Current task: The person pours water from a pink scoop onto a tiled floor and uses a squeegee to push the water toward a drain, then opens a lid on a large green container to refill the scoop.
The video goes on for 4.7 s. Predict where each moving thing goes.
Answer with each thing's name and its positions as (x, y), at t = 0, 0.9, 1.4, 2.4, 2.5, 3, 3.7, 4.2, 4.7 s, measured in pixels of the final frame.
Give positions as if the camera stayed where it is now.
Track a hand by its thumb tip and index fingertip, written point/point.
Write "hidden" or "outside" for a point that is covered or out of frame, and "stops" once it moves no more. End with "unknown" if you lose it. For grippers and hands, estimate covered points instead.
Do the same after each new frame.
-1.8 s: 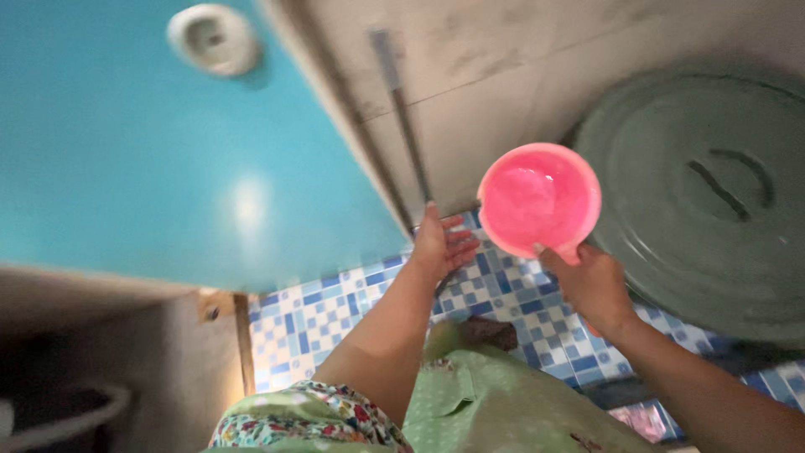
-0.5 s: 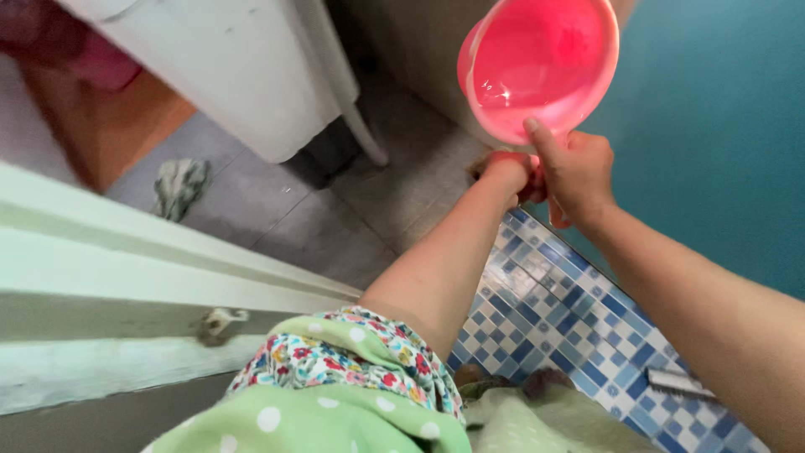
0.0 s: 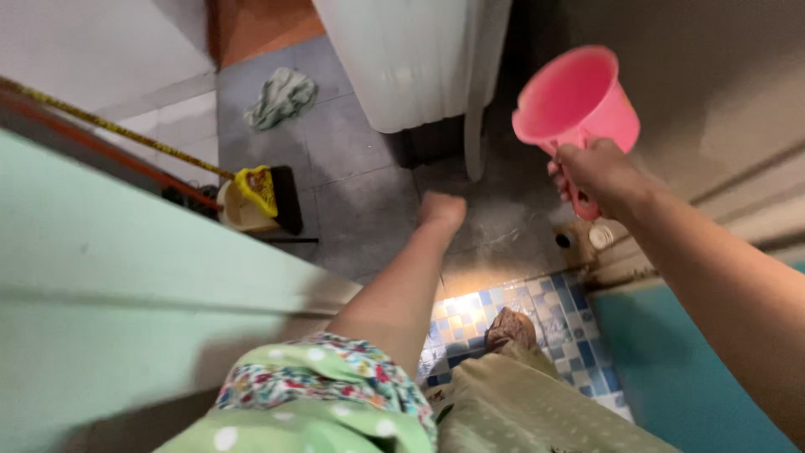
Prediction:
pink plastic water scoop: (579, 111) (629, 77) (577, 85) (555, 92) (541, 91) (436, 104) (611, 53) (699, 9) (768, 82)
left hand: (456, 203)/(450, 205) (408, 205)/(405, 209) (405, 214)/(405, 218) (397, 239)/(399, 241) (393, 239)/(395, 242) (373, 237)/(375, 246) (454, 194)/(454, 196) (476, 164)/(479, 162) (496, 179)/(488, 182)
right hand: (559, 150)/(554, 162) (603, 143)/(604, 145) (565, 140)/(564, 141) (546, 156)/(551, 154) (533, 158)/(540, 153) (450, 163)/(456, 157) (588, 132)/(593, 124) (678, 121)/(687, 80) (686, 197)/(699, 177)

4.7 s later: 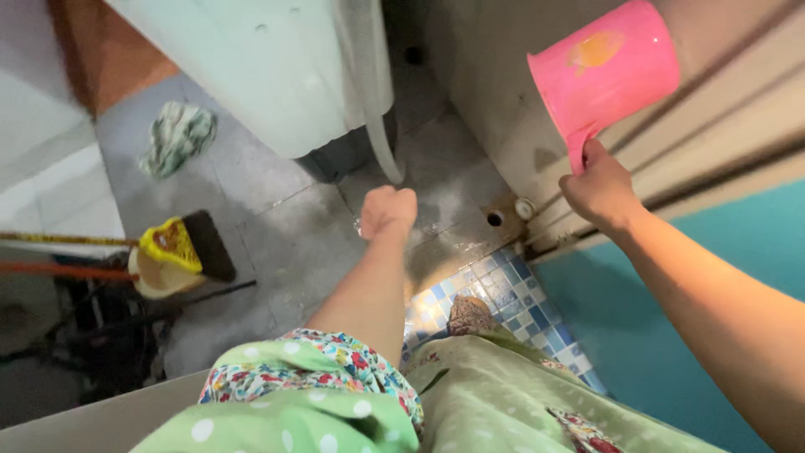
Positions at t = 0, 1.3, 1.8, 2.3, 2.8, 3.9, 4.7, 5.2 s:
pink plastic water scoop: (602, 73) outside outside outside hidden hidden hidden hidden
long-handled floor squeegee brush: hidden outside outside outside outside (576, 347) (495, 125) (506, 173)
left hand: (402, 197)/(397, 199) outside outside outside outside (532, 328)/(528, 302) (488, 183)/(480, 173) (502, 201)/(496, 190)
right hand: (571, 179)/(577, 157) outside outside outside outside (610, 405)/(622, 404) (537, 166)/(541, 169) (554, 246)/(567, 253)

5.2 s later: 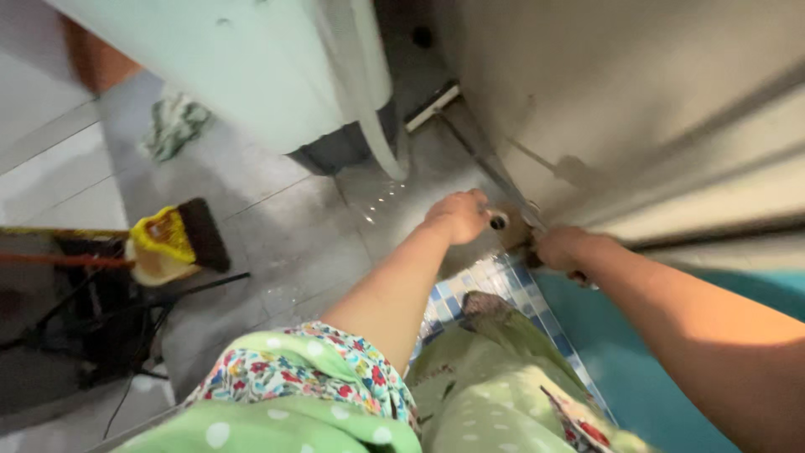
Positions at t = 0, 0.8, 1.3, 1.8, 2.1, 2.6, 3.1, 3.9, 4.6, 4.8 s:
long-handled floor squeegee brush: (497, 180) (482, 248) (505, 338) outside (514, 449) (468, 333) (505, 412) (483, 388) (453, 307) (495, 369)
left hand: (487, 214)/(484, 200) (480, 286)/(508, 256) (526, 386)/(531, 359) outside outside/(547, 446) (491, 374)/(498, 351) outside/(529, 417) (508, 396)/(505, 367) (481, 331)/(479, 304) (524, 409)/(519, 368)
right hand: (546, 259)/(559, 268) (510, 302)/(524, 334) (541, 439)/outside outside outside (517, 421)/(527, 441) outside outside (518, 389)/(531, 394) outside

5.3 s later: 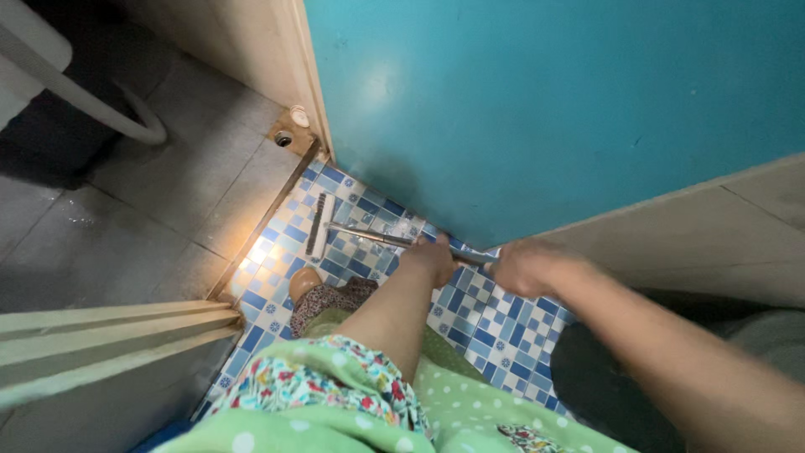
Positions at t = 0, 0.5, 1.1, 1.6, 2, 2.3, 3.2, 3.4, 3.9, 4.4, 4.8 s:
long-handled floor squeegee brush: (409, 244) (242, 211) (46, 205) (133, 203) (252, 202) (320, 193) (86, 250) (110, 256) (283, 197) (193, 195) (100, 289)
left hand: (456, 265)/(438, 246) (307, 226)/(292, 210) (102, 218)/(89, 193) (208, 203)/(184, 190) (328, 205)/(307, 195) (392, 197)/(374, 187) (175, 228)/(155, 229) (201, 239)/(181, 241) (340, 193)/(328, 187) (267, 177)/(253, 171) (190, 256)/(167, 261)
right hand: (489, 266)/(515, 283) (342, 219)/(366, 224) (123, 204)/(156, 206) (221, 202)/(243, 200) (347, 203)/(363, 204) (405, 184)/(431, 189) (149, 205)/(182, 201) (176, 214)/(203, 205) (362, 168)/(389, 161) (286, 135)/(318, 130) (149, 217)/(186, 208)

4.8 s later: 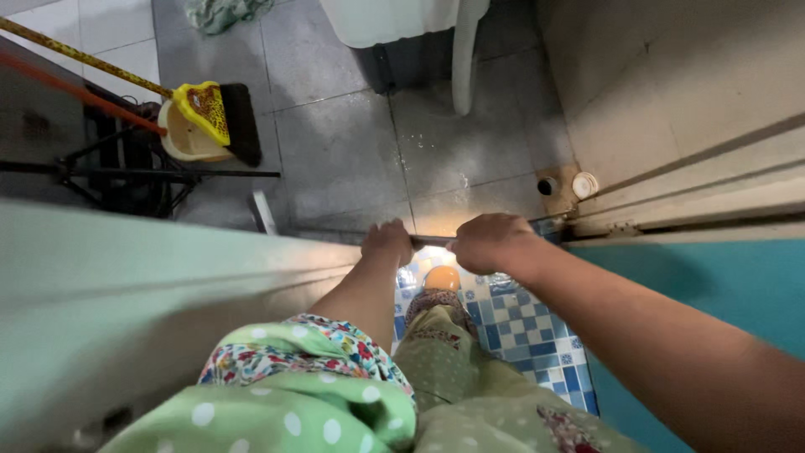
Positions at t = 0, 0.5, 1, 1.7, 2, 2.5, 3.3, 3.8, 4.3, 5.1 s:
long-handled floor squeegee brush: (358, 234) (463, 232) (607, 274) (403, 153) (435, 184) (571, 351) (487, 201) (502, 211) (579, 412) (567, 148)
left hand: (417, 247)/(399, 231) (515, 251)/(503, 235) (628, 286)/(625, 273) (438, 193)/(426, 164) (476, 230)/(465, 201) (592, 401)/(586, 386) (509, 250)/(507, 228) (512, 257)/(515, 244) outside/(589, 444) (561, 206)/(566, 190)
right hand: (448, 247)/(471, 253) (596, 264)/(625, 265) (792, 362)/outside (481, 201)/(489, 217) (510, 248)/(520, 257) outside (552, 287)/(566, 318) (548, 300)/(553, 322) outside (589, 234)/(586, 270)

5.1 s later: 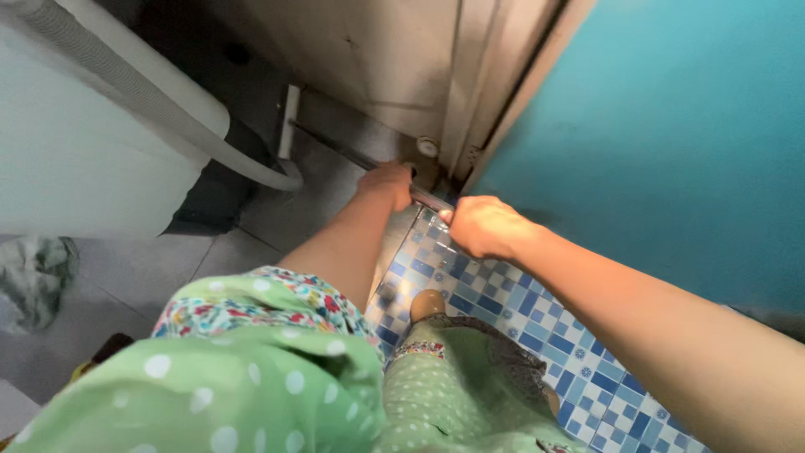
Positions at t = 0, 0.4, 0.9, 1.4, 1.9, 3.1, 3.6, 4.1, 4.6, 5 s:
long-handled floor squeegee brush: (367, 164) (380, 187) (506, 305) (503, 321) (339, 254) (586, 316) (376, 142) (388, 153) (505, 284) (570, 368)
left hand: (411, 199)/(405, 183) (419, 222)/(420, 208) (542, 333)/(541, 318) (562, 352)/(549, 328) (390, 263)/(383, 252) (651, 347)/(642, 320) (417, 174)/(418, 159) (437, 192)/(429, 168) (555, 344)/(538, 299) (639, 426)/(608, 376)
right hand: (439, 211)/(467, 231) (447, 245)/(475, 264) (619, 415)/(641, 420) (660, 418)/(688, 439) (426, 277)/(459, 279) outside (454, 194)/(480, 202) (454, 200)/(473, 219) (588, 369)/(618, 410) outside

